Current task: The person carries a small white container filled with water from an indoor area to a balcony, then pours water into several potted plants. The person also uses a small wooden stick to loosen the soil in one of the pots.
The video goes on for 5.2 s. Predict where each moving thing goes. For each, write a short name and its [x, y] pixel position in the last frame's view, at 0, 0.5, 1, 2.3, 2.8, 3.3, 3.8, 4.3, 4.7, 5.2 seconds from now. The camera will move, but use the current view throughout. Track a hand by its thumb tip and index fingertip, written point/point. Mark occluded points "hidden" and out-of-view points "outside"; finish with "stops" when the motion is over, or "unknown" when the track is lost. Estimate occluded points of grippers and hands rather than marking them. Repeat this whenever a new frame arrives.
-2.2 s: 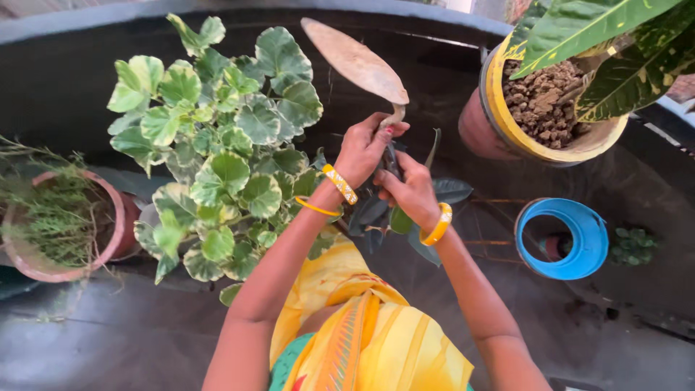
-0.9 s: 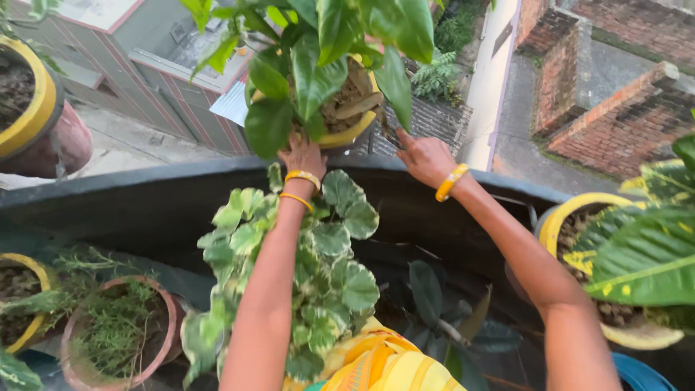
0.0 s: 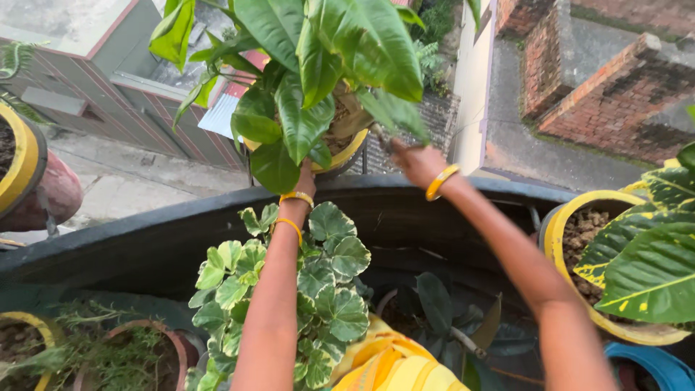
metal garden trowel with dark handle: [365, 119] [365, 130] [357, 126] [362, 115] [358, 123] [358, 121] [357, 132] [339, 139] [340, 158] [322, 146]
left hand: [311, 161]/[306, 155] [303, 165]/[306, 166] [307, 162]/[311, 170] [308, 171]/[308, 166] [308, 168]/[305, 163] [306, 177]/[309, 172] [306, 174]/[307, 166] [306, 171]/[306, 165] [303, 172]/[303, 160] [309, 166]/[294, 155]
right hand: [397, 157]/[395, 142] [382, 162]/[385, 164] [392, 165]/[388, 159] [391, 146]/[388, 144] [381, 144]/[383, 142] [403, 147]/[399, 145] [400, 166]/[393, 153] [335, 168]/[339, 151] [335, 171]/[331, 155] [317, 162]/[304, 149]

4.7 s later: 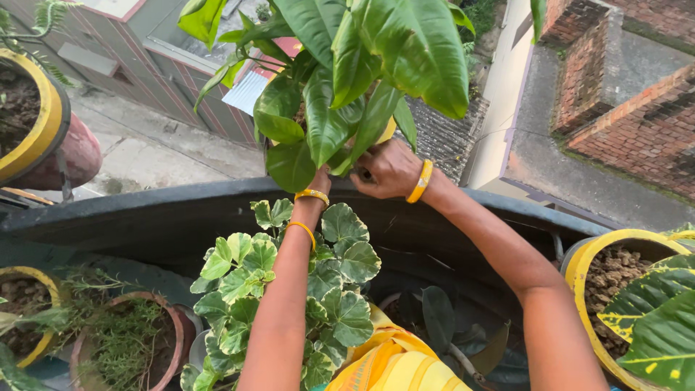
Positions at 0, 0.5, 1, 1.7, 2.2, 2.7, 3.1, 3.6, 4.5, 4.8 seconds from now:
metal garden trowel with dark handle: [363, 163] [345, 148] [377, 111] [377, 110] [376, 124] [374, 119] [379, 127] [376, 130] [379, 116] [378, 116]
left hand: [321, 168]/[322, 156] [327, 162]/[314, 149] [321, 163]/[323, 159] [323, 159]/[326, 154] [321, 162]/[314, 143] [324, 164]/[323, 145] [321, 166]/[323, 150] [322, 170]/[323, 160] [324, 170]/[324, 166] [322, 172]/[323, 170]
right hand: [355, 176]/[353, 159] [338, 164]/[326, 149] [387, 117]/[388, 124] [370, 101]/[370, 108] [369, 137]/[369, 143] [368, 154]/[368, 150] [385, 163]/[384, 165] [383, 177]/[382, 180] [403, 122]/[391, 128] [407, 146]/[401, 154]

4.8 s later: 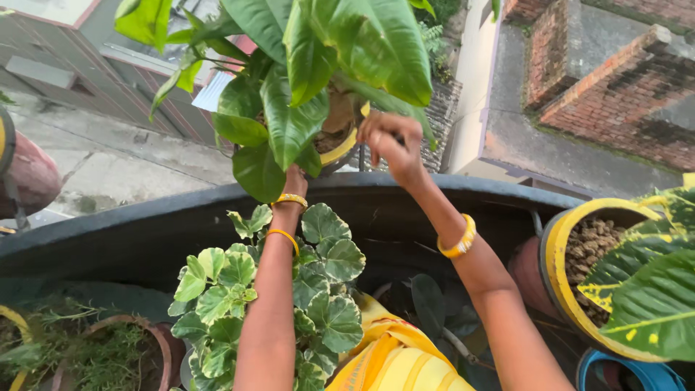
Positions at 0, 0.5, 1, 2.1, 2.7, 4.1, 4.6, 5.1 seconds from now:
metal garden trowel with dark handle: [347, 111] [350, 104] [343, 130] [357, 119] [338, 142] [333, 144] [343, 140] [349, 115]
left hand: [300, 172]/[301, 170] [301, 173]/[302, 165] [302, 170]/[301, 157] [300, 165]/[304, 166] [299, 177]/[297, 160] [322, 236]/[295, 195] [300, 176]/[263, 141] [281, 165]/[217, 132]
right hand: [379, 140]/[375, 148] [370, 112]/[362, 115] [341, 164]/[342, 167] [409, 117]/[402, 129] [366, 150]/[364, 170] [355, 165]/[348, 179] [388, 147]/[381, 159] [351, 137]/[353, 154]

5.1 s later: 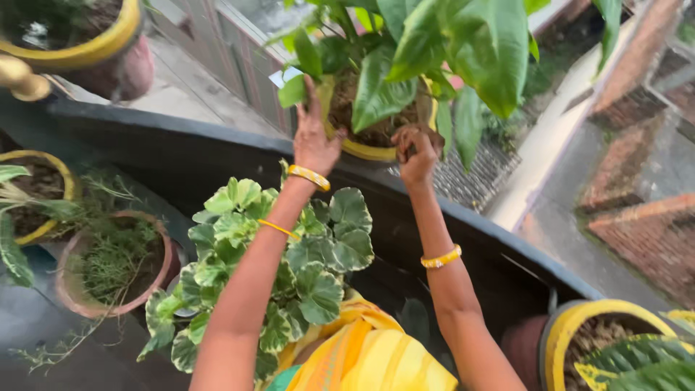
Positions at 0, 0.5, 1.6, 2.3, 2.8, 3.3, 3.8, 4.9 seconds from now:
metal garden trowel with dark handle: [421, 115] [408, 121] [386, 134] [419, 119] [402, 120] [395, 123] [409, 118] [398, 126]
left hand: [344, 133]/[309, 79] [324, 124]/[298, 74] [313, 120]/[298, 84] [314, 119]/[301, 86] [311, 114]/[301, 89] [306, 115]/[295, 88] [307, 108]/[295, 83] [305, 98]/[295, 69]
right hand: [415, 135]/[410, 151] [402, 133]/[392, 133] [398, 150]/[394, 168] [415, 140]/[407, 153] [373, 120]/[375, 135] [385, 129]/[381, 146] [406, 128]/[399, 143] [373, 116]/[373, 107]

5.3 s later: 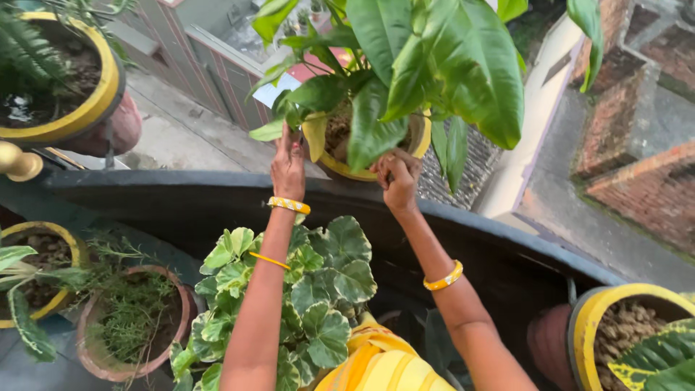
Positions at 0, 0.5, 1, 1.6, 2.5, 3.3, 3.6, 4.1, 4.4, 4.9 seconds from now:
metal garden trowel with dark handle: [391, 154] [372, 144] [353, 134] [353, 148] [387, 160] [418, 123] [419, 131] stops
left hand: [298, 141]/[283, 118] [298, 134]/[283, 111] [289, 132]/[276, 106] [292, 132]/[281, 109] [310, 142]/[295, 122] [331, 164]/[295, 132] [332, 163]/[295, 136] [336, 162]/[304, 140] stops
right hand: [393, 158]/[389, 174] [367, 136]/[370, 127] [371, 153]/[366, 150] [379, 153]/[371, 156] [412, 170]/[403, 180] [430, 115]/[422, 132] [438, 142]/[435, 152] [430, 137]/[429, 150] [437, 155]/[429, 170] [440, 139]/[429, 149]

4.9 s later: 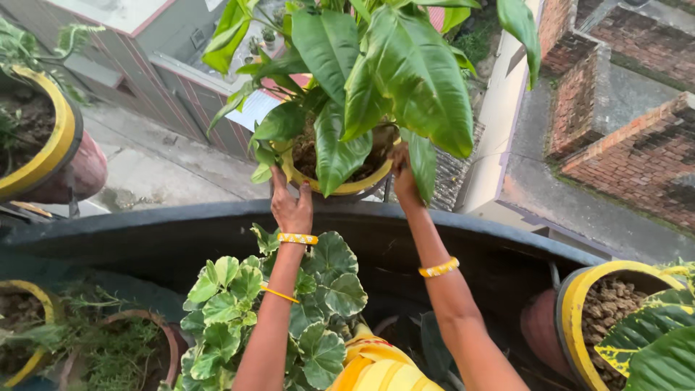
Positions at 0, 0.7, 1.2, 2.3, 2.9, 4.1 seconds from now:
metal garden trowel with dark handle: [387, 141] [383, 133] [384, 142] [381, 148] [379, 145] [376, 158]
right hand: [408, 145]/[398, 156] [388, 145]/[387, 161] [389, 145]/[386, 161] [402, 171]/[399, 185] [398, 171]/[394, 183] [399, 179]/[393, 194]

